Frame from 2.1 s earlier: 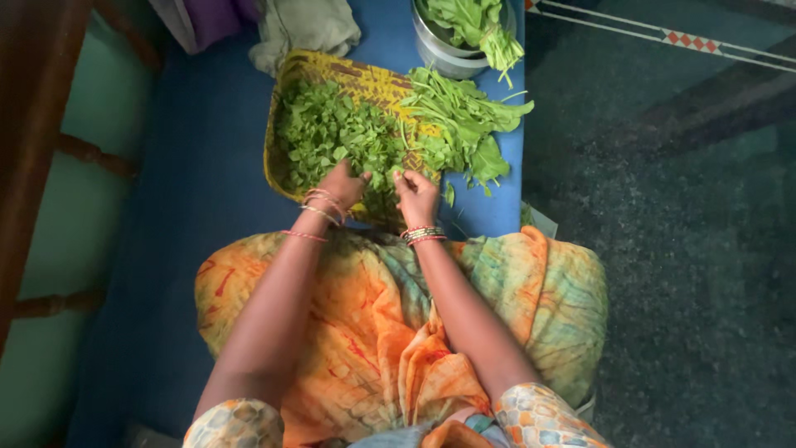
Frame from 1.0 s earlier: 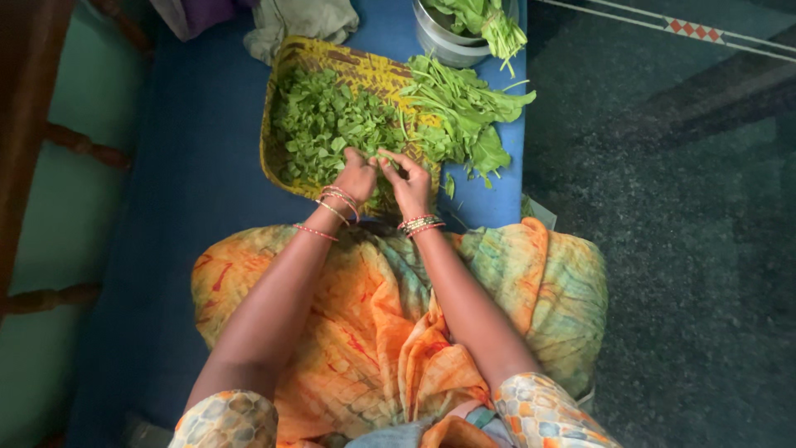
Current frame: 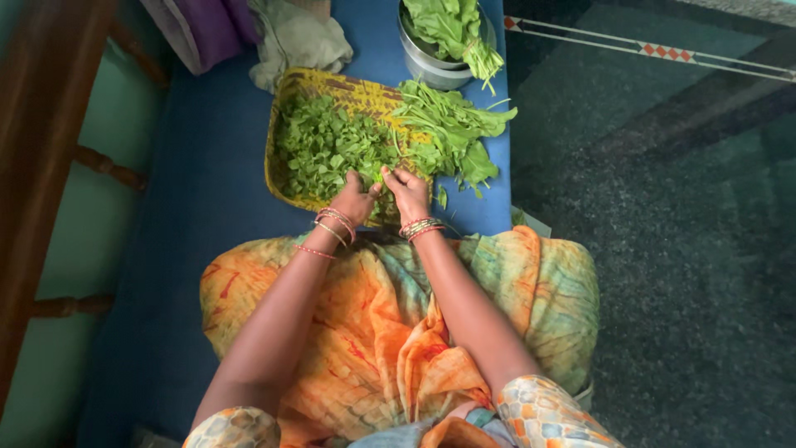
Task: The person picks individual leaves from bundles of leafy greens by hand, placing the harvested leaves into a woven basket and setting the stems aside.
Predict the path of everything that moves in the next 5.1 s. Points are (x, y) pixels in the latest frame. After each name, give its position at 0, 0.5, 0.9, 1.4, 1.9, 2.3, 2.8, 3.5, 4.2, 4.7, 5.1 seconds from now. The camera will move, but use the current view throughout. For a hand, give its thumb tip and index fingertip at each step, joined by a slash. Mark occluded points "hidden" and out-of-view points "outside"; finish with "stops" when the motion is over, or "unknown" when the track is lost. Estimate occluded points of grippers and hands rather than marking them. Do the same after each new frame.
handful of torn green leaves: (381, 182) (376, 177) (375, 172) (375, 175) (377, 176) (374, 179) (373, 179) (376, 189) (374, 172) (372, 190) (362, 159)
left hand: (380, 185)/(352, 172) (371, 192)/(354, 172) (357, 179)/(338, 174) (373, 173)/(365, 176) (376, 179)/(366, 179) (372, 177)/(361, 180) (372, 182)/(364, 181) (368, 189)/(361, 190) (378, 175)/(367, 176) (363, 181)/(357, 190) (335, 165)/(330, 163)
right hand: (384, 172)/(382, 172) (382, 173)/(380, 175) (393, 167)/(394, 156) (376, 185)/(376, 171) (381, 177)/(382, 168) (381, 176)/(381, 179) (372, 183)/(373, 167) (385, 185)/(386, 181) (382, 178)/(381, 167) (375, 183)/(375, 185) (391, 152)/(395, 146)

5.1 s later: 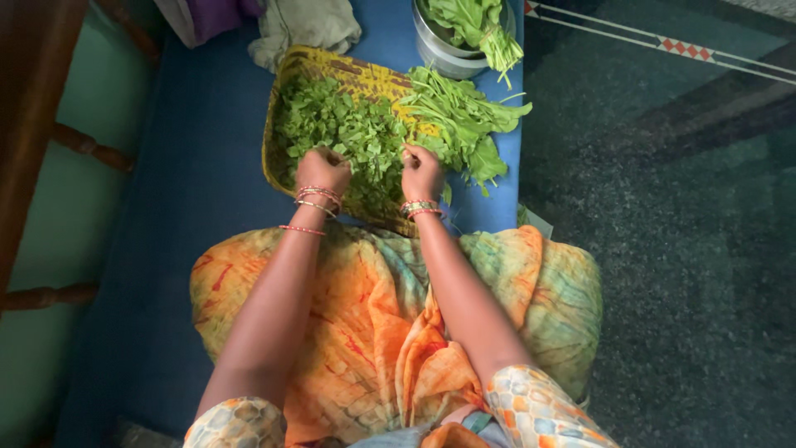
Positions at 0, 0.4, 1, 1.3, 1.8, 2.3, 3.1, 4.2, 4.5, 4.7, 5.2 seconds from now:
handful of torn green leaves: (373, 159) (375, 160) (387, 180) (385, 183) (390, 181) (385, 185) hidden hidden hidden hidden hidden
left hand: (345, 164)/(340, 162) (348, 162)/(343, 163) (374, 175)/(374, 176) (374, 192)/(370, 167) (381, 184)/(373, 184) (380, 179)/(370, 179) (340, 174)/(336, 150) (363, 193)/(355, 181) (370, 203)/(361, 193) (360, 173)/(353, 168) (353, 164)/(352, 160)
right hand: (403, 154)/(407, 148) (391, 158)/(395, 149) (381, 187)/(391, 167) (388, 194)/(394, 181) (385, 193)/(393, 169) (387, 187)/(389, 178) (402, 153)/(402, 148) (397, 161)/(396, 148) (397, 159)/(395, 153) (419, 217)/(428, 210) (432, 221)/(430, 215)

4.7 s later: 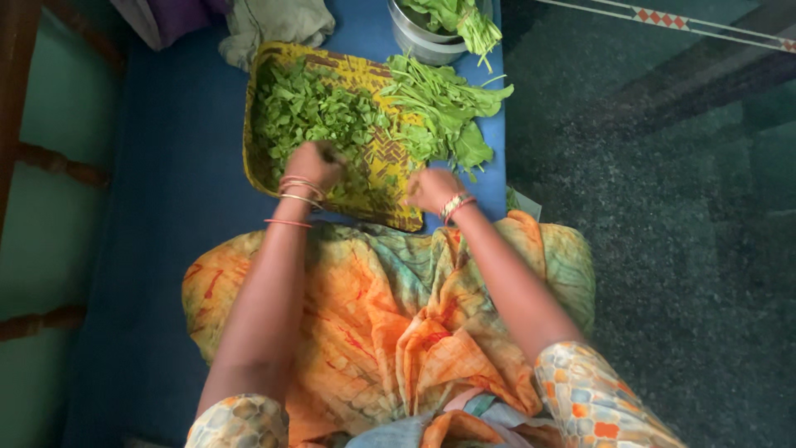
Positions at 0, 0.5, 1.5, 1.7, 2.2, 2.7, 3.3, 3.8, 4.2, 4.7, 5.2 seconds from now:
bunch of spinach leaves: hidden hidden hidden hidden hidden (423, 165) (432, 147) (445, 180) (397, 183) (397, 179) (397, 175)
left hand: (343, 165)/(336, 161) (335, 157)/(334, 153) (300, 142)/(297, 139) (300, 143)/(297, 138) (308, 134)/(307, 127) (406, 209)/(404, 166) (375, 187)/(393, 190) (390, 184)/(388, 178) (405, 204)/(400, 181) (397, 190)/(401, 188) (395, 187)/(397, 177)
right hand: (407, 204)/(415, 197) (420, 208)/(417, 202) (403, 163)/(413, 138) (423, 148)/(428, 141) (435, 167)/(438, 166) (424, 199)/(425, 195) (436, 158)/(444, 155) (449, 174)/(446, 166) (411, 184)/(405, 171) (453, 141)/(457, 130) (422, 224)/(409, 205)

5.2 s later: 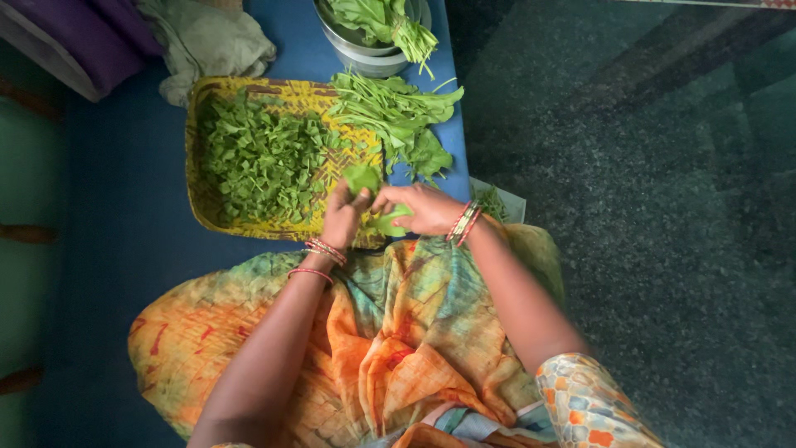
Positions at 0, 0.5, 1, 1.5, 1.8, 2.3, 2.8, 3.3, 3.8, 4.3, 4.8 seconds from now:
bunch of spinach leaves: (362, 179) (375, 191) (368, 191) (363, 169) (396, 181) (342, 166) (357, 168) (326, 157) (314, 164) (191, 137) (210, 149)
large spinach leaf with stem: (429, 154) (429, 154) (423, 130) (444, 183) (433, 226) (452, 234) (386, 193) (336, 181) hidden hidden hidden
thin green stems: hidden hidden hidden hidden hidden hidden hidden (358, 223) (350, 242) (280, 241) (269, 248)
left hand: (365, 191)/(366, 180) (384, 196)/(382, 217) (381, 194)/(377, 211) (376, 181)/(375, 182) (401, 198)/(397, 189) (360, 174)/(362, 168) (366, 179)/(363, 182) (315, 160)/(334, 155) (329, 172)/(338, 170) (214, 145)/(218, 139) (245, 159)/(243, 163)
right hand: (393, 224)/(377, 208) (395, 195)/(382, 166) (424, 135)/(425, 124) (441, 164)/(440, 160) (419, 205)/(414, 192) (436, 215)/(427, 209) (395, 172)/(389, 167) (405, 181)/(411, 173) (431, 145)/(438, 141) (394, 158)/(388, 149) (380, 146)/(384, 143)

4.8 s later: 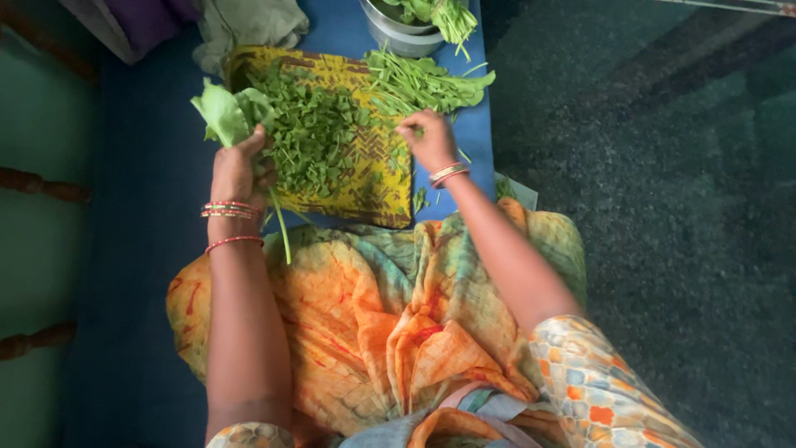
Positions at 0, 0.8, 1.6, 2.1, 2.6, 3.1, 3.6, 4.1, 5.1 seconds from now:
bunch of spinach leaves: (231, 115) (274, 110) (311, 114) (298, 103) (277, 121) (289, 160) (289, 152) (269, 123) (368, 167)
thin green stems: (280, 221) (298, 222) (306, 213) (331, 208) (359, 171) (357, 174) (380, 178) (514, 143) hidden
left hand: (264, 129)/(261, 133) (299, 126)/(297, 137) (329, 135)/(341, 129) (322, 120)/(334, 122) (304, 123)/(316, 133) (315, 155)/(329, 173) (316, 164)/(314, 164) (300, 134)/(303, 138) (378, 202)/(376, 193)
right hand: (397, 130)/(401, 127) (423, 172)/(427, 175) (411, 148)/(412, 151) (343, 142)/(331, 120) (350, 179)/(342, 170) (364, 174)/(359, 170) (374, 174)/(375, 174) (521, 142)/(520, 139) (373, 189)/(354, 146)

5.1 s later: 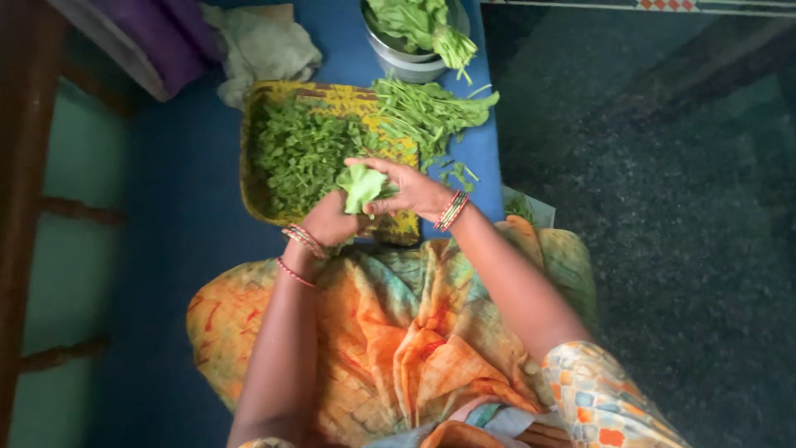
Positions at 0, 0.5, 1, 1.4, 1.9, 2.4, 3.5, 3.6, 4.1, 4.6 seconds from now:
bunch of spinach leaves: (364, 187) (369, 187) (355, 196) (355, 194) (358, 204) (351, 190) (356, 200) (353, 191) (350, 189) (346, 187)
left hand: (376, 220)/(375, 211) (370, 205)/(350, 175) (355, 197)/(345, 193) (354, 196)/(342, 190) (355, 205)/(345, 198) (350, 195)/(335, 187) (351, 199)/(332, 193) (346, 195)/(324, 187) (352, 195)/(328, 190) (339, 192)/(317, 185)
right hand: (368, 208)/(350, 168) (365, 190)/(365, 182) (365, 199)/(365, 189) (362, 196)/(361, 185) (370, 200)/(371, 194) (367, 187)/(362, 180) (367, 197)/(368, 184) (367, 195)/(369, 178) (361, 189)/(365, 174) (370, 187)/(370, 169)

